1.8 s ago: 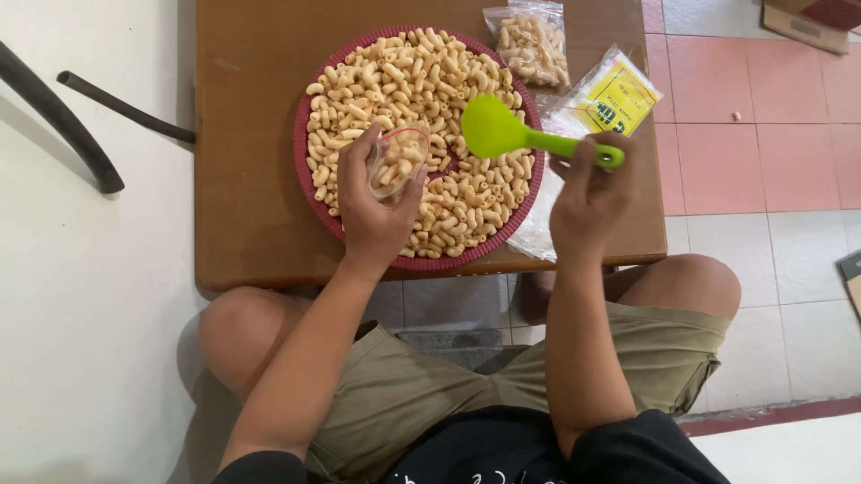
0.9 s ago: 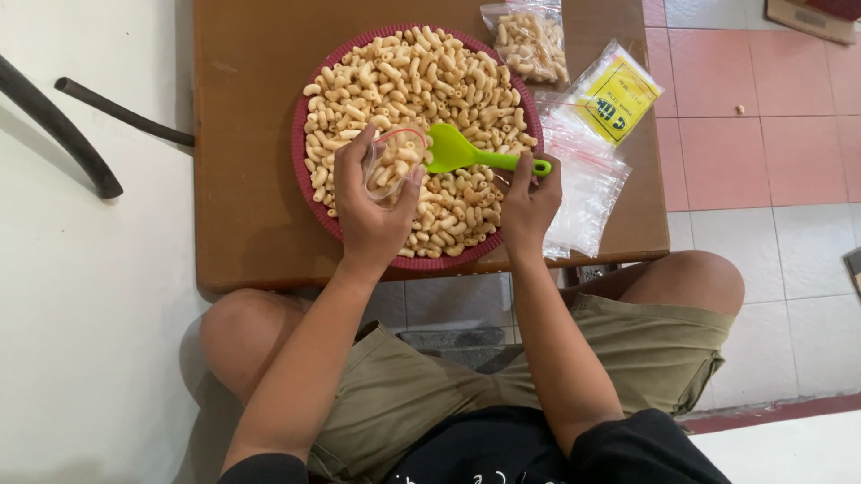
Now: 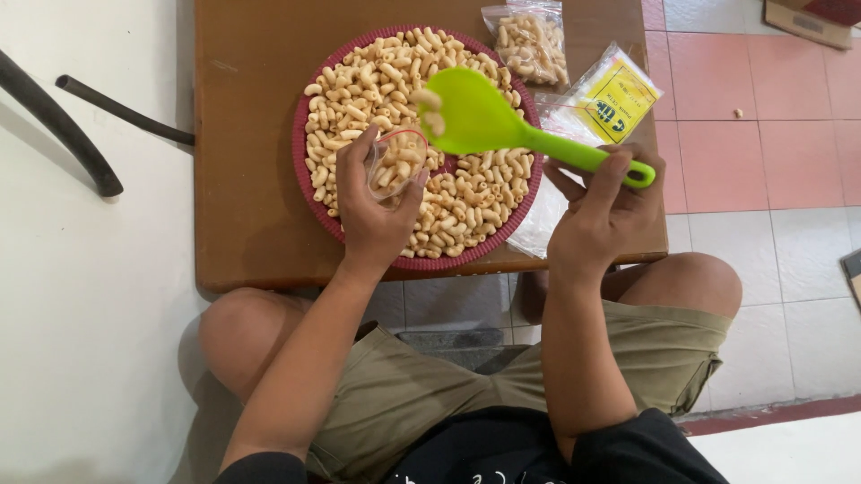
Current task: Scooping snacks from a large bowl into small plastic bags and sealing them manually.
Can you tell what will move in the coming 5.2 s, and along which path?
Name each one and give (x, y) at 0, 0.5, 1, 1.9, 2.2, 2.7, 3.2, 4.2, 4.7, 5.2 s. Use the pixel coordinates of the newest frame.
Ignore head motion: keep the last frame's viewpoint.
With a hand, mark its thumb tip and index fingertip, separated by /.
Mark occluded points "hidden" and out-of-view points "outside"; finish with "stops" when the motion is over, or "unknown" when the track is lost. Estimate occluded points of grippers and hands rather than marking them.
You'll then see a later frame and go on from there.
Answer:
green plastic scoop: (522, 134) (488, 150) (496, 152) (477, 159) (486, 158) (529, 131) (521, 129) (488, 177) stops
clear zip bag of snacks: (397, 165) (396, 168) (396, 166) (395, 166) (395, 165) (397, 165) (396, 167) (414, 182) (457, 164) (453, 164)
left hand: (420, 176)/(373, 126) (421, 174)/(372, 126) (419, 174)/(370, 123) (418, 177)/(370, 124) (420, 175)/(369, 124) (423, 174)/(370, 125) (417, 175)/(368, 125) (456, 208)/(364, 135) (467, 225)/(443, 164) (458, 204)/(443, 167)
right hand: (630, 163)/(615, 151) (590, 195)/(582, 170) (541, 151)/(543, 150) (530, 158)/(524, 159) (551, 157)/(542, 160) (634, 156)/(617, 148) (618, 167)/(618, 151) (403, 227)/(430, 147) (447, 220)/(452, 157) (456, 186)/(451, 181)

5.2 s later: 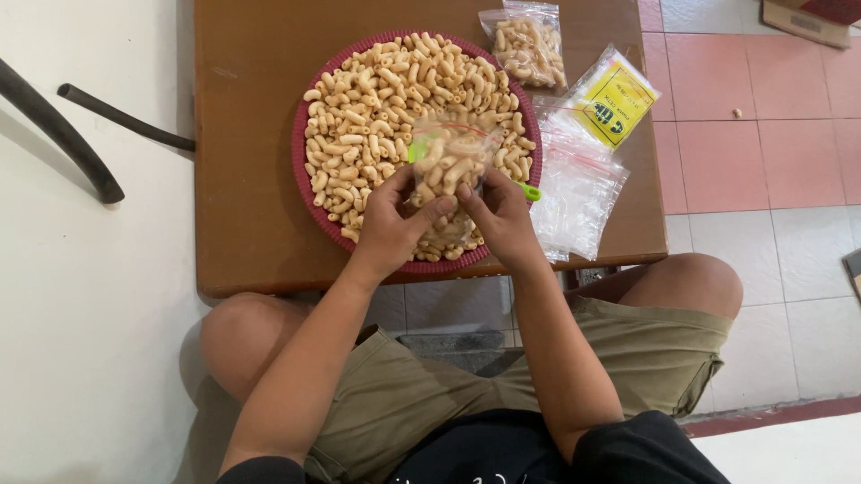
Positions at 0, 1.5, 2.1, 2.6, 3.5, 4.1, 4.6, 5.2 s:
clear zip bag of snacks: (451, 167) (437, 173) (432, 183) (435, 195) (441, 199) (441, 200) (447, 199) (449, 200)
left hand: (456, 206)/(442, 169) (449, 199)/(432, 167) (436, 189)/(423, 165) (449, 187)/(434, 179) (441, 184)/(445, 188) (440, 182)/(442, 182) (435, 192)/(435, 172) (453, 198)/(445, 185)
right hand: (454, 188)/(449, 183) (457, 184)/(467, 153) (452, 193)/(462, 160) (460, 185)/(480, 168) (449, 178)/(447, 181) (434, 188)/(437, 187) (440, 193)/(445, 188) (448, 188)/(455, 191)

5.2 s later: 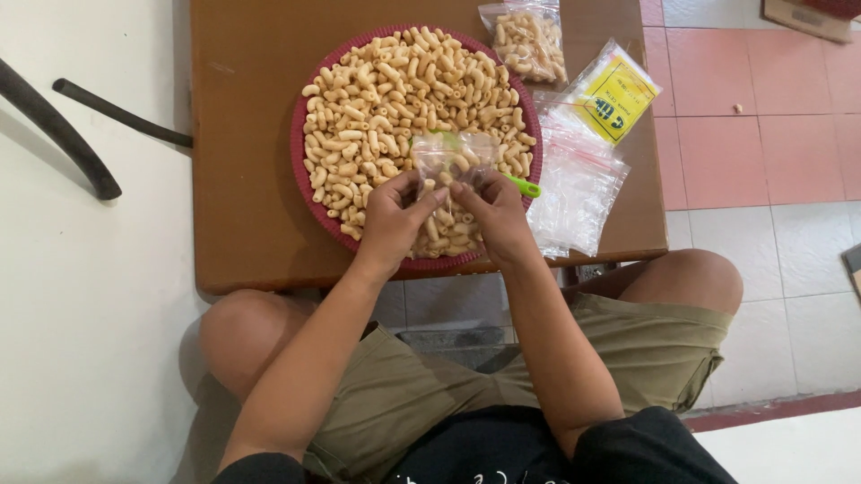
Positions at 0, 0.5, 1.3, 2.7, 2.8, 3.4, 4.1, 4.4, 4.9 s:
clear zip bag of snacks: (448, 196) (447, 199) (455, 206) (458, 192) (458, 192) (439, 193) (435, 211) (437, 211) (443, 206)
left hand: (452, 195)/(445, 181) (445, 190)/(440, 179) (456, 196)/(451, 178) (446, 189)/(436, 169) (446, 190)/(434, 168) (433, 177)/(428, 176) (421, 172)/(421, 175) (407, 166)/(411, 178) (421, 171)/(418, 177)
right hand: (447, 185)/(454, 188) (439, 194)/(446, 182) (444, 173)/(446, 179) (433, 191)/(441, 173) (435, 193)/(442, 176) (446, 183)/(442, 180) (436, 205)/(432, 199) (451, 204)/(447, 188) (483, 165)/(480, 168)

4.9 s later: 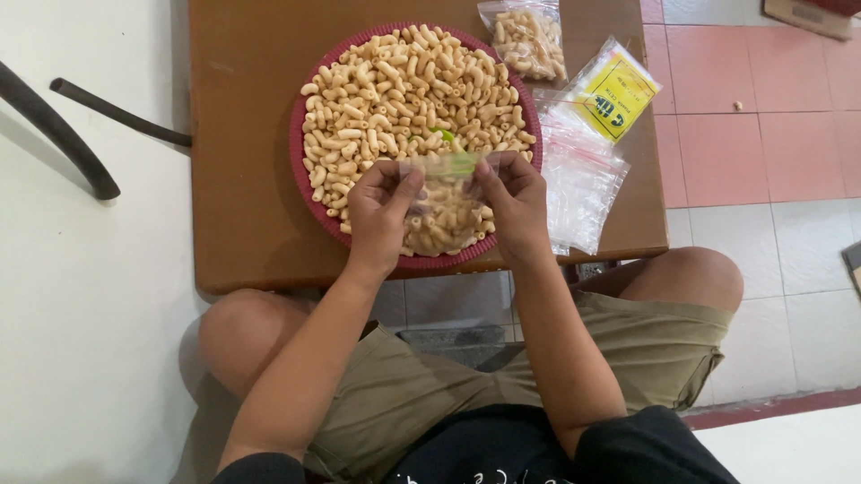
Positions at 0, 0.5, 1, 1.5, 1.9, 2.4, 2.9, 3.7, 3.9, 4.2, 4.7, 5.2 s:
clear zip bag of snacks: (443, 206) (441, 202) (442, 207) (445, 209) (445, 217) (446, 223) (448, 224) (446, 215) (445, 213) (446, 210) (443, 203) (447, 203)
left hand: (420, 170)/(418, 176) (412, 170)/(408, 174) (410, 172)/(410, 175) (432, 178)/(429, 180) (431, 179)/(429, 185) (441, 184)/(433, 185) (453, 190)/(447, 191) (433, 185)/(426, 189) (433, 183)/(422, 187) (433, 182)/(421, 186) (423, 180)/(415, 182) (417, 175)/(410, 178)
right hand: (482, 164)/(480, 167) (490, 162)/(491, 167) (478, 166)/(477, 168) (471, 173)/(473, 171) (455, 183)/(459, 179) (447, 188)/(450, 182) (446, 184)/(446, 183) (459, 183)/(466, 182) (458, 180)/(469, 179) (472, 172)/(481, 173) (482, 170)/(486, 175) (486, 173)/(493, 175)

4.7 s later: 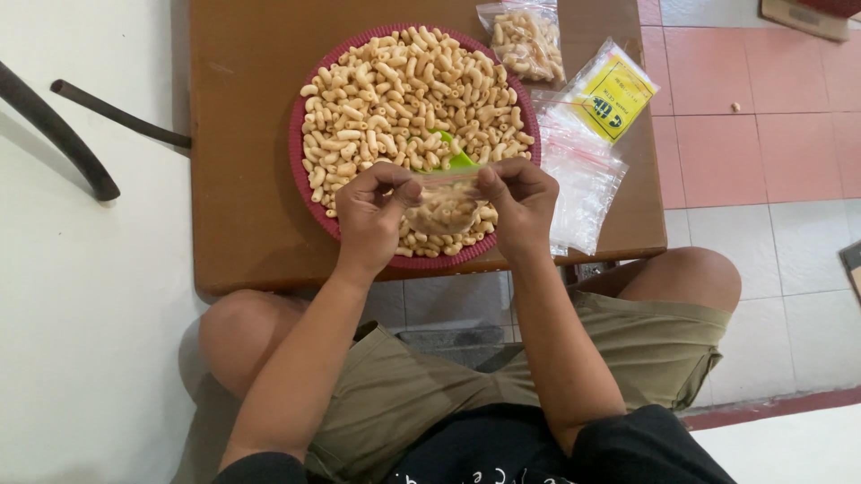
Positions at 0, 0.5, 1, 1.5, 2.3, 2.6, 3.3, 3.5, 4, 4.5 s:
clear zip bag of snacks: (443, 203) (446, 202) (442, 216) (441, 223) (437, 205) (435, 206) (446, 160) (438, 152) stops
left hand: (422, 180)/(415, 182) (417, 175)/(409, 177) (424, 184)/(419, 182) (443, 188)/(438, 183) (417, 173)/(414, 177) (425, 178)/(410, 157) (463, 208)/(445, 164) (451, 200)/(432, 154) (452, 207)/(422, 149) (454, 209)/(430, 153)
right hand: (481, 170)/(485, 174) (485, 173)/(492, 175) (453, 190)/(455, 189) (445, 192)/(448, 190) (445, 208)/(449, 174) (453, 185)/(445, 180) (452, 186)/(460, 180) (445, 199)/(454, 170) (446, 198)/(449, 171) (454, 194)/(451, 167)

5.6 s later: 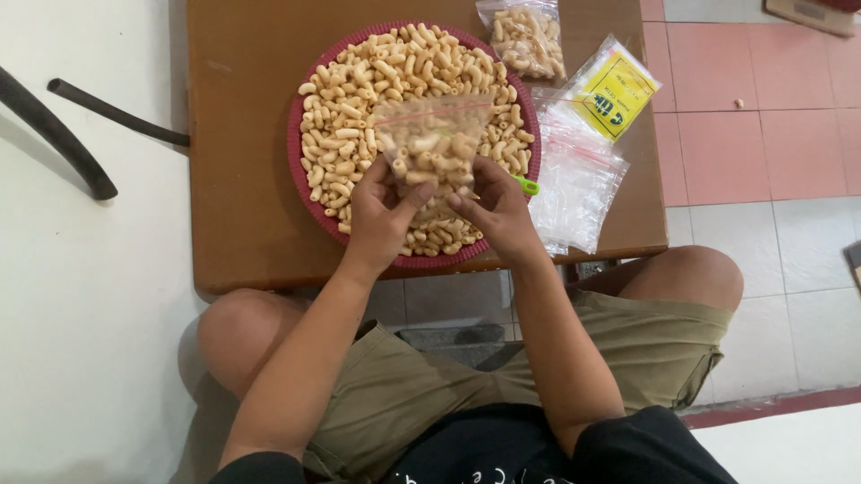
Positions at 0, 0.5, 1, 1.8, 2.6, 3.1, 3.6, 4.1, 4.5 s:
clear zip bag of snacks: (433, 148) (432, 146) (430, 137) (438, 129) outside stops
empty clear zip bag: hidden hidden hidden hidden hidden (511, 150) (511, 150) (482, 155) (475, 157)
left hand: (439, 188)/(423, 153) (433, 185)/(415, 146) (440, 198)/(407, 138) (450, 192)/(420, 132) (449, 184)/(435, 143) (511, 198)/(505, 165) (526, 201)/(515, 175) (480, 156)/(467, 141) (428, 172)/(427, 169)
right hand: (441, 199)/(446, 161) (437, 210)/(445, 158) (445, 202)/(456, 151) (457, 188)/(483, 133) (518, 112)/(537, 91) (521, 164)/(544, 139) (521, 161)/(521, 156) (535, 172)/(514, 164) (532, 146)/(550, 100)

